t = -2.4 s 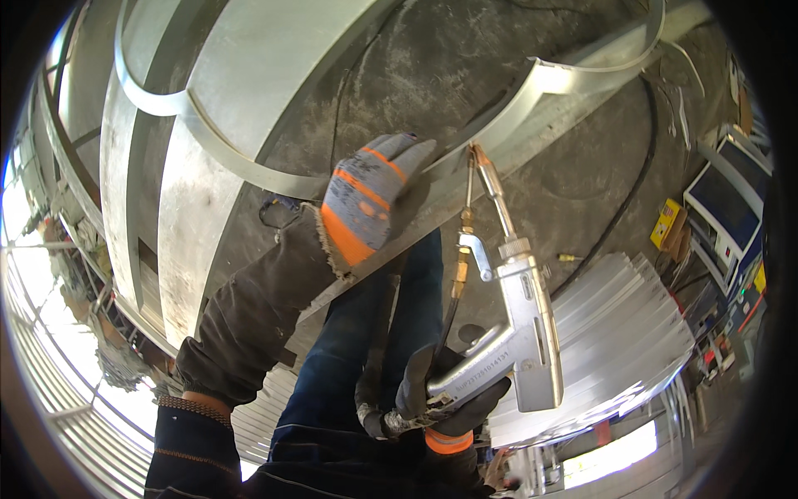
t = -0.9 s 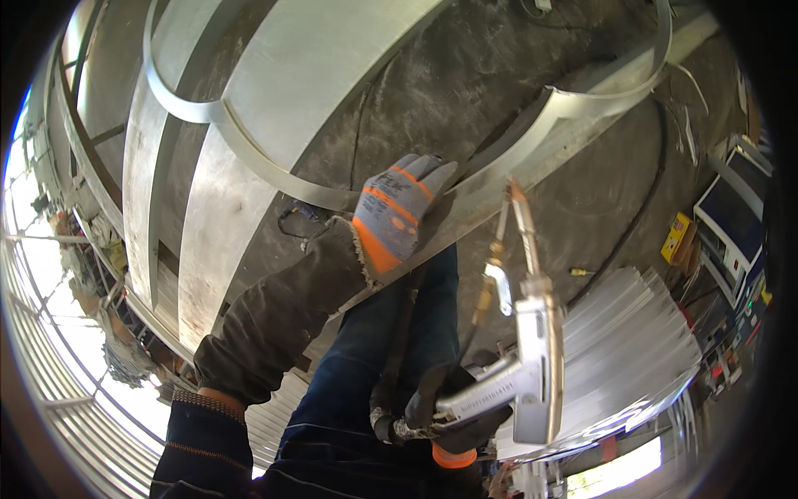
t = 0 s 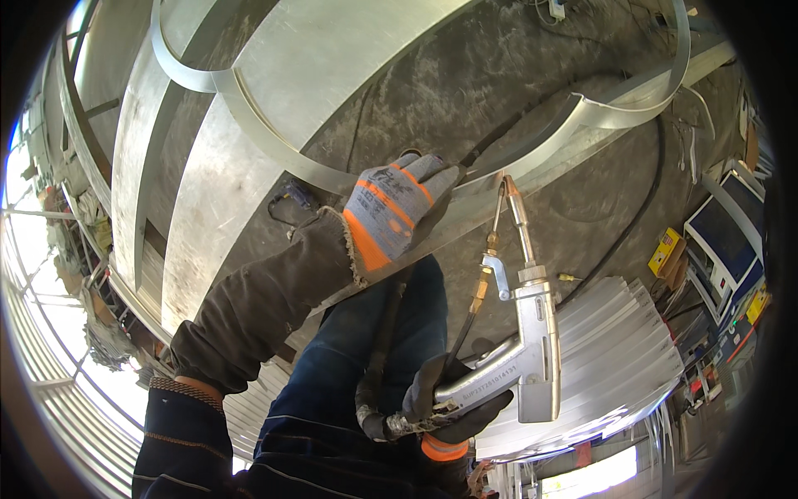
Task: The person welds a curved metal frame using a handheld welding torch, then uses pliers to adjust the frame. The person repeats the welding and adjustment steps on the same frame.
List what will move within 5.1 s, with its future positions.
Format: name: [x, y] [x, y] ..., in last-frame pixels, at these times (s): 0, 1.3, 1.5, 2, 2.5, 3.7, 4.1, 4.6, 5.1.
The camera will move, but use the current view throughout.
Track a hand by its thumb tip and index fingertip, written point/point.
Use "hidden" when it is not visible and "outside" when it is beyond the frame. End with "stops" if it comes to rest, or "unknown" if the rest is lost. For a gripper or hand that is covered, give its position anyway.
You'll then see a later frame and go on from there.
handheld welding torch: [534, 331] [501, 323] [513, 349] [517, 342] [503, 335] [490, 340] [480, 339] [495, 352] [496, 349]
flower-shaped curved metal frame: [530, 160] [521, 164] [521, 166] [519, 173] [511, 177] [522, 192] [519, 188] [502, 190] [512, 197]
left hand: [429, 202]/[454, 166] [425, 187]/[443, 164] [422, 192]/[440, 162] [415, 204]/[430, 169] [407, 209]/[439, 176] [406, 199]/[446, 171] [403, 200]/[441, 168] [376, 207]/[395, 167] [406, 225]/[431, 186]
right hand: [502, 364]/[435, 365] [496, 380]/[406, 358] [492, 396]/[408, 372] [503, 391]/[417, 374] [492, 390]/[432, 340] [479, 399]/[387, 360] [464, 396]/[413, 344] [472, 399]/[399, 369] [477, 399]/[394, 385]

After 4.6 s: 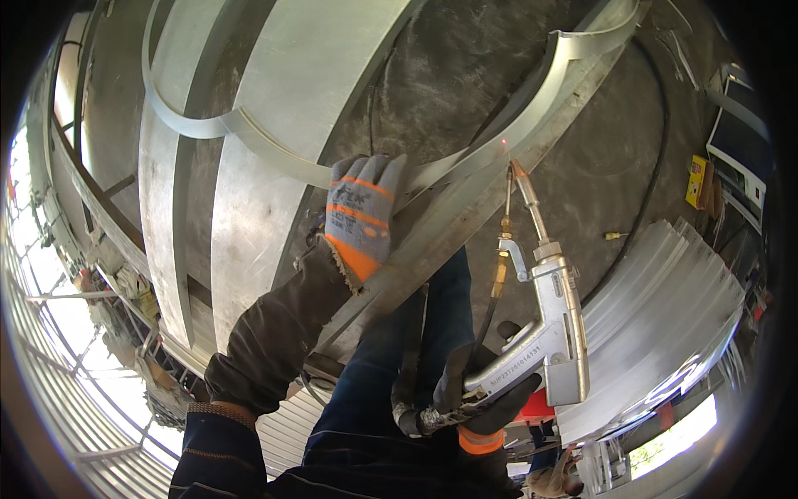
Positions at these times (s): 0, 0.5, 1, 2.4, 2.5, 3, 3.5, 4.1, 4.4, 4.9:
handheld welding torch: [555, 314] [534, 309] [510, 303] [532, 314] [529, 314] [579, 364] [435, 483] [325, 456] [495, 498] hidden
flower-shaped curved metal frame: [509, 137] [530, 144] [530, 149] [514, 147] [513, 149] [512, 116] stops
left hand: [399, 198]/[406, 154] [433, 208]/[446, 163] [432, 200]/[449, 171] [411, 198]/[438, 160] [413, 195]/[437, 160] [411, 226]/[417, 186] [433, 465]/[444, 433] [446, 453]/[436, 437] [515, 451]/[514, 436] [475, 325]/[471, 322]
right hand: [543, 371]/[460, 356] [548, 370]/[459, 375] [553, 379]/[453, 362] [524, 377]/[461, 329] [515, 382]/[458, 331] [532, 404]/[478, 379] [449, 444]/[428, 414] [403, 444]/[401, 422] [505, 462]/[508, 423] [736, 346]/[743, 337]

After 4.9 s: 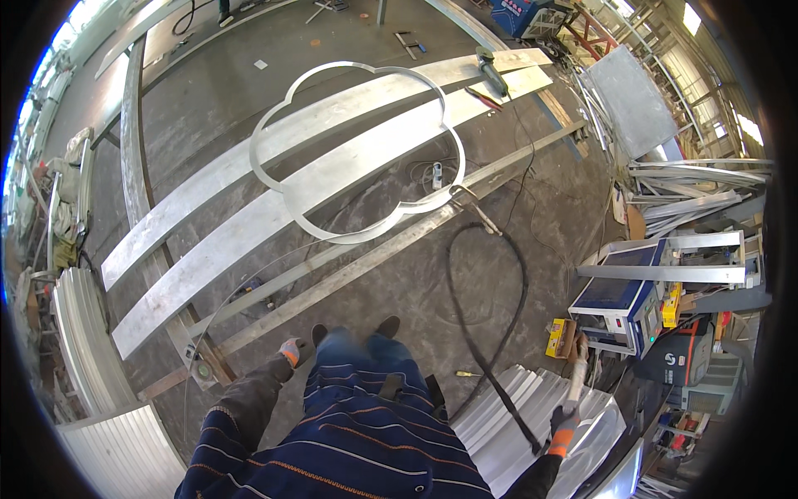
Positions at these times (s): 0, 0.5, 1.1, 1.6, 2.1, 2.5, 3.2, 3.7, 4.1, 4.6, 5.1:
handheld welding torch: [579, 372] [570, 239] [540, 131] [471, 104] stops
flower-shaped curved metal frame: [359, 236] [359, 236] [359, 236] [359, 236] [359, 236] [398, 222] [397, 226] [390, 232] [386, 233] [387, 238] [397, 237]
left hand: [312, 347]/[311, 349] [342, 320]/[350, 325] [355, 251]/[364, 257] [373, 253]/[381, 259] [401, 278]/[400, 282] [375, 230]/[368, 220] [389, 229]/[384, 219] [383, 234]/[380, 221] [380, 237]/[377, 223] [383, 237]/[378, 228] [388, 233]/[383, 225]
right hand: [560, 406]/[571, 401] [581, 330]/[584, 332] [536, 156]/[542, 149] [487, 127]/[485, 117] [492, 146]/[492, 144] [479, 230]/[480, 220] [481, 232]/[488, 227] [480, 235]/[487, 231] [478, 235]/[484, 232] [502, 160]/[497, 158] [498, 102]/[496, 97]

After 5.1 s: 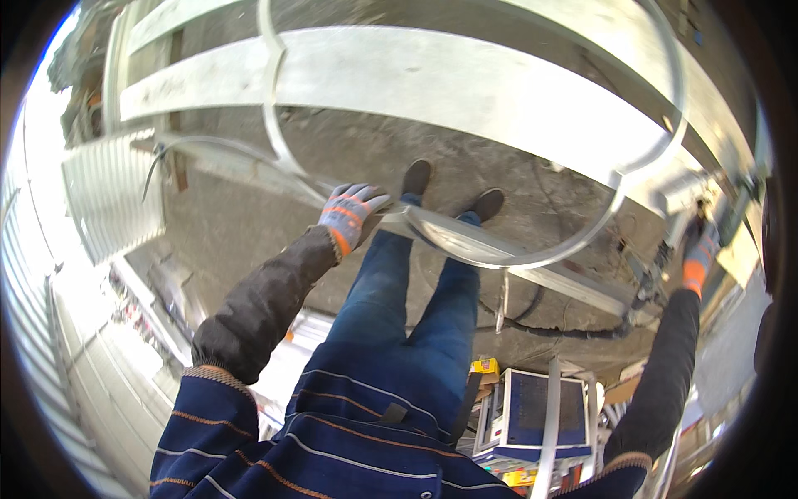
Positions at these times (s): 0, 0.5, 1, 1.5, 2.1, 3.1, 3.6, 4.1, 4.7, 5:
flower-shaped curved metal frame: [407, 212] [413, 218] [432, 229] [439, 251] [421, 266] [406, 264] [400, 261] [402, 261] [410, 261] [412, 261]
red-handled pliers: [706, 221] [713, 222] [646, 305] [389, 238] [402, 209] [397, 244] [396, 241] stops
left hand: [377, 217]/[387, 198] [377, 220]/[392, 199] [386, 225]/[398, 202] [394, 234]/[399, 207] [385, 241]/[398, 211] [378, 241]/[393, 208] [376, 238]/[391, 207] [380, 239]/[392, 208] stops
right hand: [699, 223]/[705, 216] [713, 234]/[720, 230] [658, 313]/[645, 316] [409, 292]/[391, 303] [413, 257]/[401, 286] [382, 304]/[397, 293] [376, 297]/[401, 285] [382, 293]/[400, 288] [384, 291]/[402, 282] [391, 294]/[407, 283]

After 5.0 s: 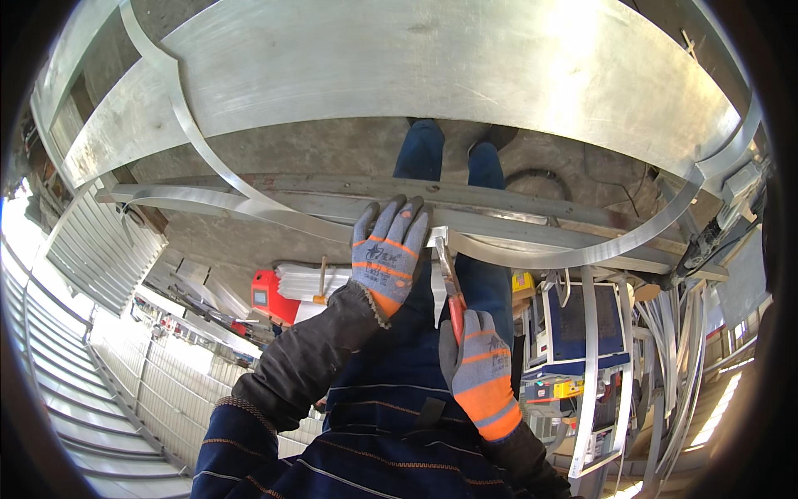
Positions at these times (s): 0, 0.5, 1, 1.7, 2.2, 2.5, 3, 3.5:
flower-shaped curved metal frame: [446, 235] [452, 229] [459, 224] [420, 205] [429, 205] [441, 202] [454, 206] [454, 202]
red-handled pliers: [451, 289] [452, 297] [475, 332] [747, 213] [743, 206] stops
locking C-clamp: [559, 287] [559, 287] [559, 287] [559, 287] [559, 287] [554, 250] [564, 256] [567, 248]
left hand: [418, 252]/[424, 211] [424, 245]/[425, 208] [404, 243]/[404, 218] [394, 225]/[386, 198] [391, 227]/[388, 200] [332, 221]/[335, 198] [326, 211]/[341, 192] [324, 210]/[337, 191]
right hand: [449, 330]/[466, 314] [446, 338]/[453, 317] [481, 342]/[490, 338] [725, 220]/[724, 218] [605, 284]/[610, 263] [537, 259]/[551, 257] [546, 257]/[548, 246] [546, 253]/[547, 244]

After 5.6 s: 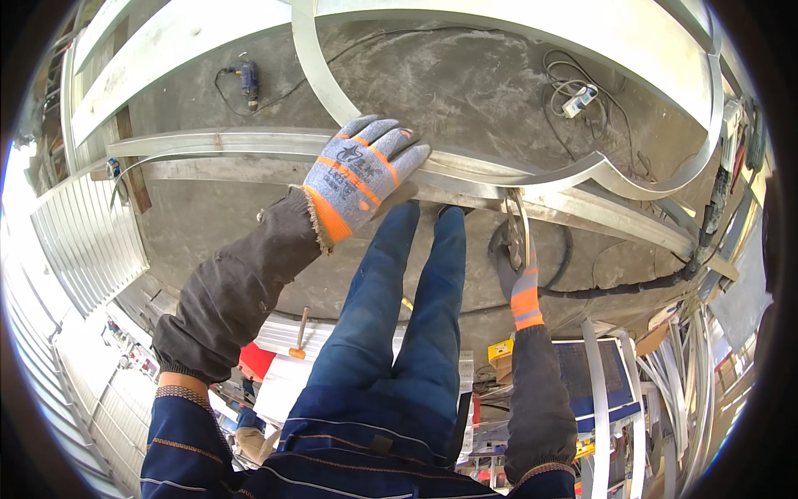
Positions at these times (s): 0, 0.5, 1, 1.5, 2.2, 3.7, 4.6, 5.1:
flower-shaped curved metal frame: [486, 187] [508, 182] [501, 187] [521, 181] [521, 186] [500, 206] [494, 200] [485, 194]
locking C-clamp: [516, 231] [529, 236] [505, 236] [531, 224] [548, 224] [545, 244] [546, 240] [553, 231]
left hand: [406, 172]/[426, 144] [427, 176]/[434, 157] [403, 180]/[410, 170] [450, 188]/[461, 174] [444, 194]/[464, 174] [423, 213]/[433, 197] [393, 192]/[414, 178] [387, 174]/[398, 126]
right hand: [500, 249]/[511, 232] [509, 261]/[524, 234] [506, 261]/[520, 234] [513, 251]/[526, 229] [525, 254]/[535, 236] [536, 262]/[541, 248] [529, 267]/[533, 258] [529, 259]/[530, 261]

